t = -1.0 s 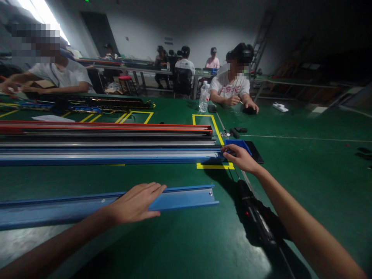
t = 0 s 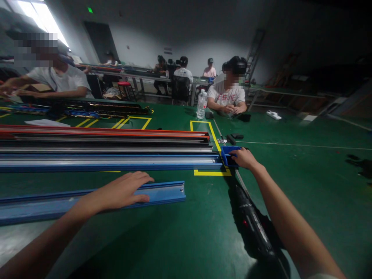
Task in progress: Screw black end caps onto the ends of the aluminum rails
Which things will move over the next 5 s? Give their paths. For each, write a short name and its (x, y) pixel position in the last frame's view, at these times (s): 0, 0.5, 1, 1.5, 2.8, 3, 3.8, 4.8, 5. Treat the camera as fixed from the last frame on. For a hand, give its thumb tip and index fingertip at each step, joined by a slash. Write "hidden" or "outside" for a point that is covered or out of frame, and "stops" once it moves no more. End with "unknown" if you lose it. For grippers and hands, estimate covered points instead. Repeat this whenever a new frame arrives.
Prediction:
blue aluminum rail: (73, 203) (94, 201) (93, 201) (92, 201) (81, 202) (83, 202) (73, 203) (83, 203) (86, 202)
black end cap: hidden hidden (233, 156) (234, 154) (194, 187) (194, 187) (182, 188) (177, 190) (177, 191)
left hand: (149, 196)/(154, 183) (176, 186)/(175, 184) (175, 185)/(175, 184) (174, 184)/(174, 186) (169, 187)/(169, 191) stops
right hand: (233, 157)/(229, 153) (233, 157)/(229, 156) (236, 154)/(232, 154) (239, 150)/(236, 150) (199, 186)/(196, 185) (201, 187)/(194, 187) (190, 197)/(180, 177) (177, 217)/(175, 172) (189, 191)/(183, 176)

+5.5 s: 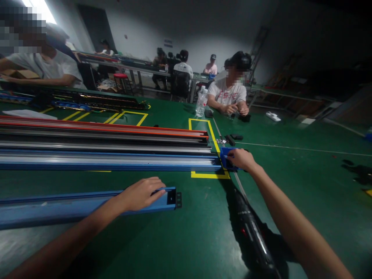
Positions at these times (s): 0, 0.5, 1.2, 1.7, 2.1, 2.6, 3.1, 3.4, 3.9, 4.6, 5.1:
blue aluminum rail: (76, 207) (60, 208) (59, 209) (63, 210) (65, 213) (72, 216) (63, 219) (57, 218) stops
small black screw: hidden hidden hidden hidden hidden hidden (203, 177) (202, 177) (182, 191) (175, 188) hidden
left hand: (165, 191)/(166, 192) (165, 191)/(166, 192) (166, 190)/(167, 189) (181, 212)/(185, 192) (177, 213)/(182, 198) (174, 219)/(181, 203) (181, 228)/(186, 198) (179, 203)/(184, 194) (176, 194)/(179, 185) (174, 191)/(173, 191) (177, 199)/(177, 201)
right hand: (229, 157)/(229, 157) (223, 159)/(225, 154) (226, 155)/(226, 155) (205, 182)/(202, 182) (200, 185)/(199, 188) (198, 187)/(199, 189) (201, 181)/(203, 182) (199, 182)/(202, 183) (182, 194)/(184, 183) (174, 186)/(178, 177) (251, 208)/(248, 200)

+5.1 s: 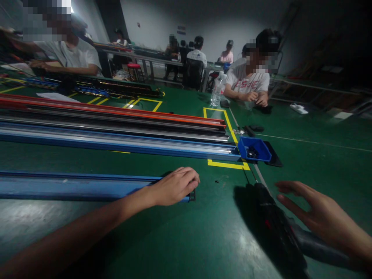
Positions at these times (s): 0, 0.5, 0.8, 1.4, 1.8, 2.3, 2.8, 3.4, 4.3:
black cordless drill: (280, 229) (280, 222) (279, 222) (274, 207) (268, 190) (237, 186) (241, 189) (240, 191) (244, 197)
small black screw: hidden hidden hidden hidden hidden (173, 157) (180, 163) (179, 166) (182, 171)
left hand: (197, 183)/(197, 185) (193, 188)/(189, 192) (191, 183)/(192, 189) (184, 162)/(185, 165) (177, 154)/(174, 160) (173, 154)/(172, 159) (181, 160)/(175, 157) (181, 161)/(175, 159) (182, 169)/(172, 163)
right hand: (279, 200)/(275, 191) (298, 241)/(284, 216) (285, 245)/(275, 217) unknown

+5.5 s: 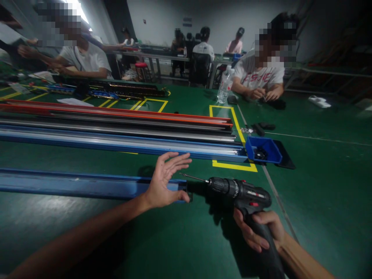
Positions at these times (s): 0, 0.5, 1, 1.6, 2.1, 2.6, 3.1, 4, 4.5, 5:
blue aluminum rail: (87, 184) (87, 184) (87, 184) (103, 187) (100, 183) (95, 182) (93, 184) (93, 183) (96, 182) (99, 182)
black cordless drill: (247, 200) (255, 196) (258, 198) (262, 196) (263, 198) (261, 196) (257, 203) (254, 205) stops
small black screw: (182, 174) (190, 162) (195, 162) (203, 159) (203, 161) (195, 171) (188, 189) (187, 193) (187, 194) hidden
right hand: (253, 218)/(241, 219) (259, 218)/(241, 207) (261, 210)/(246, 209) (261, 203)/(249, 207) (261, 205)/(250, 208) (260, 209)/(249, 210) (259, 220)/(247, 218) (257, 227)/(245, 223) stops

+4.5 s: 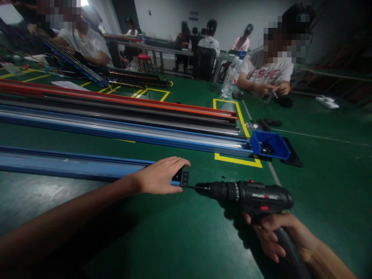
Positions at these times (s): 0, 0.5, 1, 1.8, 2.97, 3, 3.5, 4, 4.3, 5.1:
blue aluminum rail: (84, 166) (88, 166) (86, 166) (91, 167) (93, 167) stops
left hand: (181, 189)/(189, 167) (181, 188)/(189, 171) (182, 188)/(186, 175) stops
right hand: (263, 225)/(249, 221) (262, 224)/(248, 220) (260, 223)/(244, 219) (258, 220)/(251, 225) stops

